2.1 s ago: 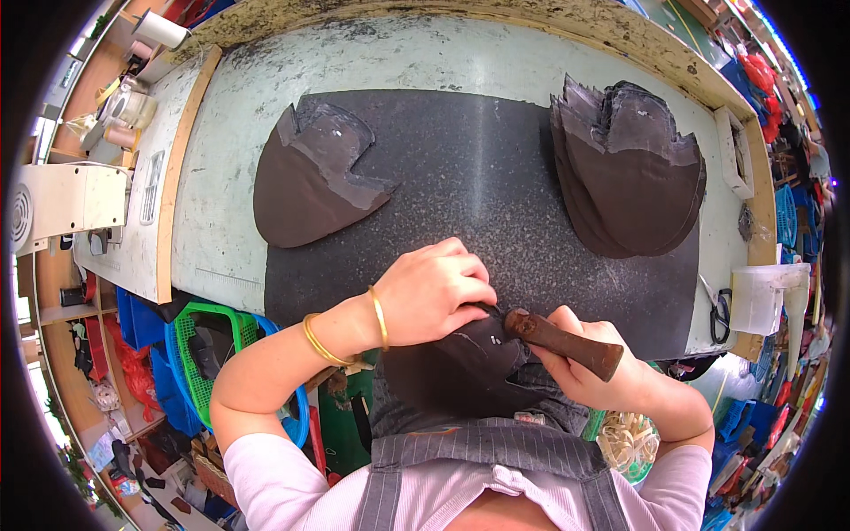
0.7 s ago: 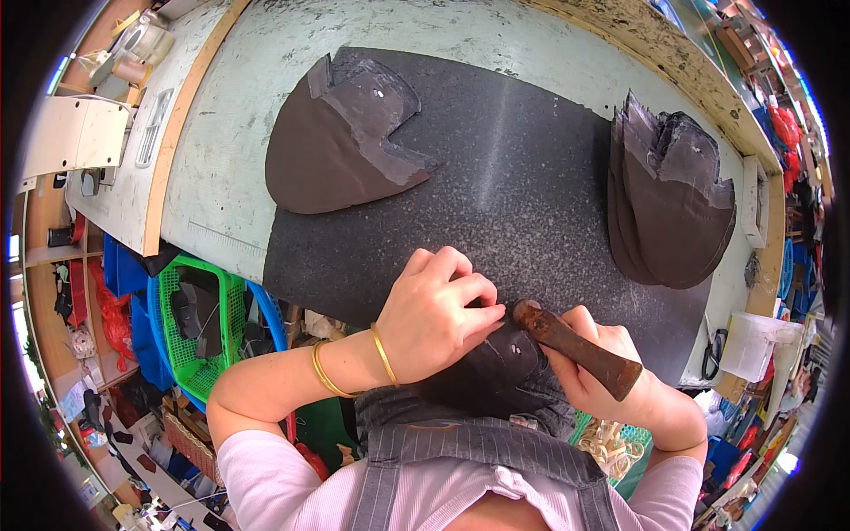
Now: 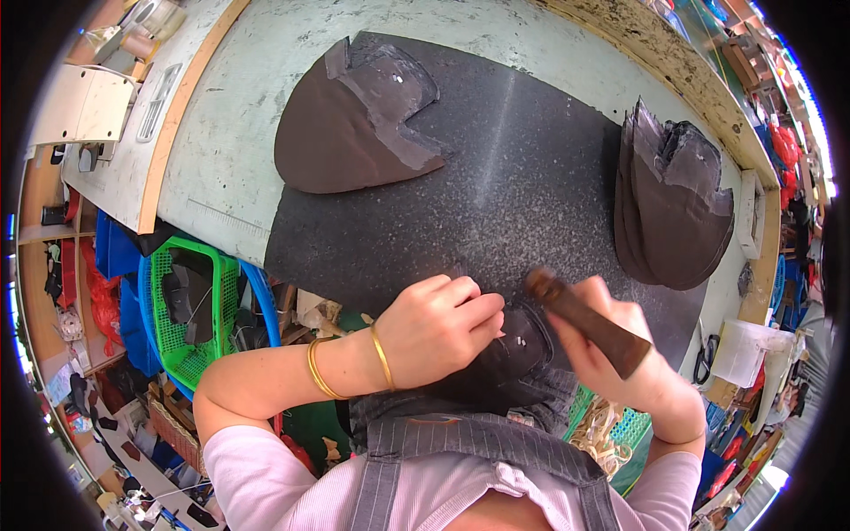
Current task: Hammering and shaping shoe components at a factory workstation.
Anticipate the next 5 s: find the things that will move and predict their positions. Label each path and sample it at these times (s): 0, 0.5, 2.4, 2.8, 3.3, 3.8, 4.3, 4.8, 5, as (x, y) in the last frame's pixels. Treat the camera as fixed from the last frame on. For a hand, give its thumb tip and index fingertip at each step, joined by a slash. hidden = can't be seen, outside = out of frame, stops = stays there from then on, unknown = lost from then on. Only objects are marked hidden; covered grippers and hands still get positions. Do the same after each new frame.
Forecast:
rusty hammer with wooden handle: (588, 323) (676, 328) (658, 357) (608, 384) (627, 373) (655, 414) (586, 376) (635, 355) (623, 353)
dark brown shoe upper: (494, 361) (566, 321) (675, 187) stops
dark brown shoe upper: (352, 122) (352, 122) (536, 364) (537, 387) (544, 375) (541, 358) (517, 352) stops
left hand: (488, 338)/(495, 320) (609, 290)/(611, 244) (534, 342)/(540, 321) (561, 354)/(566, 334) (545, 347)/(562, 326) (551, 333)/(556, 309) (548, 309)/(558, 299) (538, 314)/(553, 310) (535, 316)/(550, 309)
right hand: (562, 334)/(551, 283) (666, 326)/(658, 320) (595, 363)/(625, 332) (581, 366)/(599, 356) (588, 360)/(617, 350) (636, 404)/(653, 390) (570, 392)/(585, 362) (605, 359)/(611, 323) (594, 359)/(591, 326)

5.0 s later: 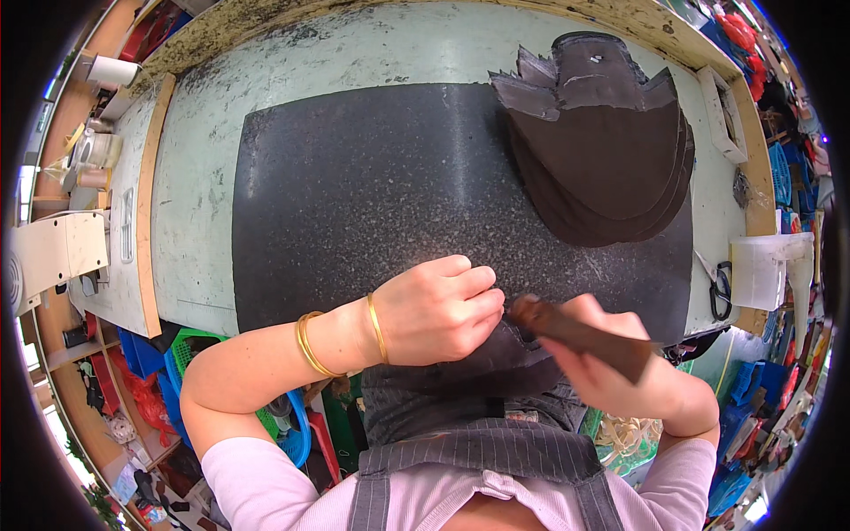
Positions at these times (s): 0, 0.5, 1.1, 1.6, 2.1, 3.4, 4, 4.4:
rusty hammer with wooden handle: (582, 337) (593, 322) (559, 328) (552, 325) (542, 331) (548, 338) (543, 322) (531, 334)
dark brown shoe upper: (489, 358) (497, 359) (495, 362) (496, 361) (490, 361) (466, 363) (469, 360) (471, 370)
left hand: (477, 322)/(491, 311) (473, 329)/(487, 315) (467, 332)/(478, 320) (457, 338)/(470, 322) (444, 348)/(455, 333) (448, 331)/(456, 320) (442, 336)/(454, 325) (444, 338)/(448, 314)
right hand: (550, 350)/(532, 319) (554, 342)/(535, 305) (545, 342)/(522, 308) (533, 343)/(502, 313) (524, 353)/(490, 324) (523, 354)/(495, 323) (524, 343)/(491, 307) (519, 352)/(490, 323)

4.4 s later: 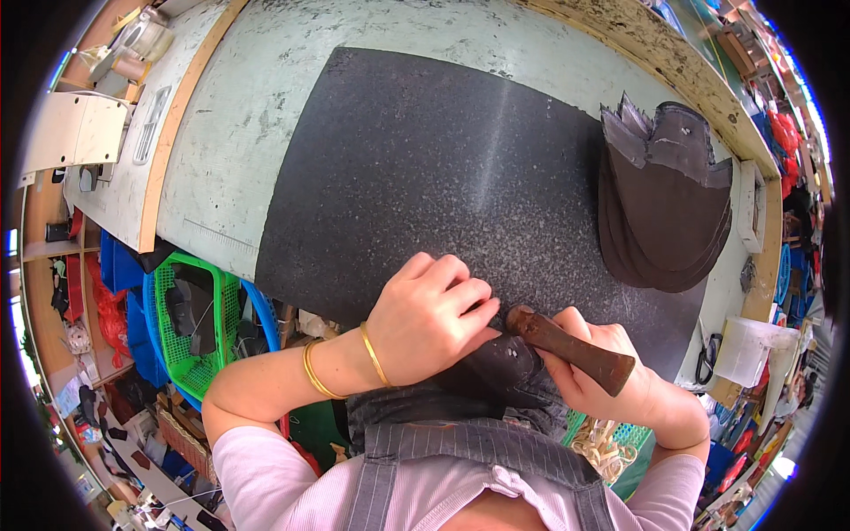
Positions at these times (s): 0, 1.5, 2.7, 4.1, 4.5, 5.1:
rusty hammer with wooden handle: (568, 349) (731, 305) (726, 250) stops
dark brown shoe upper: (491, 372) (555, 341) (669, 190) stops
long beige strip: hidden hidden (593, 422) (641, 440) (650, 464) (657, 473)
tangled bundle of beige strips: (602, 449) (602, 449) (602, 449) (599, 463) (616, 465) (605, 463)
left hand: (480, 335)/(493, 313) (559, 309)/(566, 282) (586, 443)/(579, 452) (670, 392)/(658, 412) (684, 426)/(658, 443) (701, 413)/(666, 452)
right hand: (550, 364)/(535, 330) (735, 274)/(731, 278) (565, 462)/(576, 457) (609, 508)/(619, 510) (601, 450)/(620, 438) (623, 455)/(623, 444)

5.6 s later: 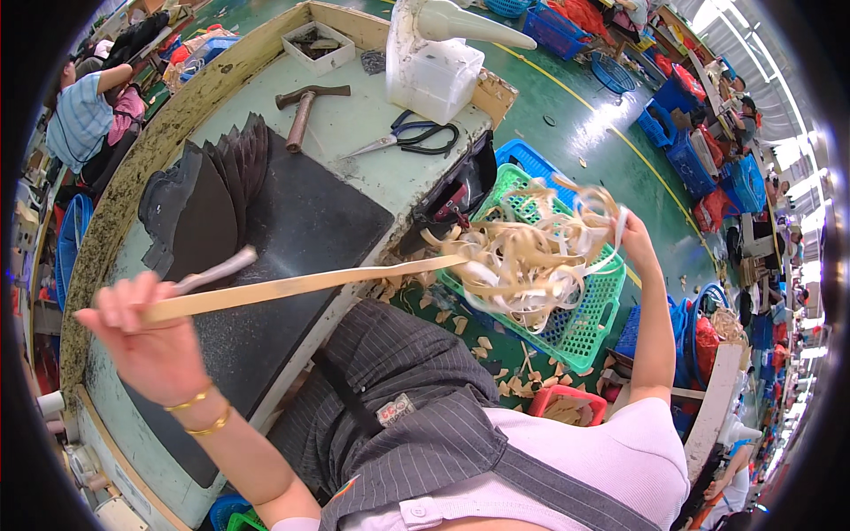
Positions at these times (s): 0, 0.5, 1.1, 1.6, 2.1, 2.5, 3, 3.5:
long beige strip: (299, 284) (245, 329) (322, 458) (323, 442) (316, 425) (241, 420) (268, 286) (298, 306)
tangled bundle of beige strips: (525, 259) (528, 265) (531, 269) (529, 271) (530, 270) (421, 514) stops
right hand: (613, 218)/(609, 217) (607, 244)/(606, 242) (455, 318)/(432, 289) (495, 326)/(484, 311) (597, 255)/(582, 225) (237, 361)/(218, 347) (503, 222)/(502, 239) (300, 304)/(264, 260)

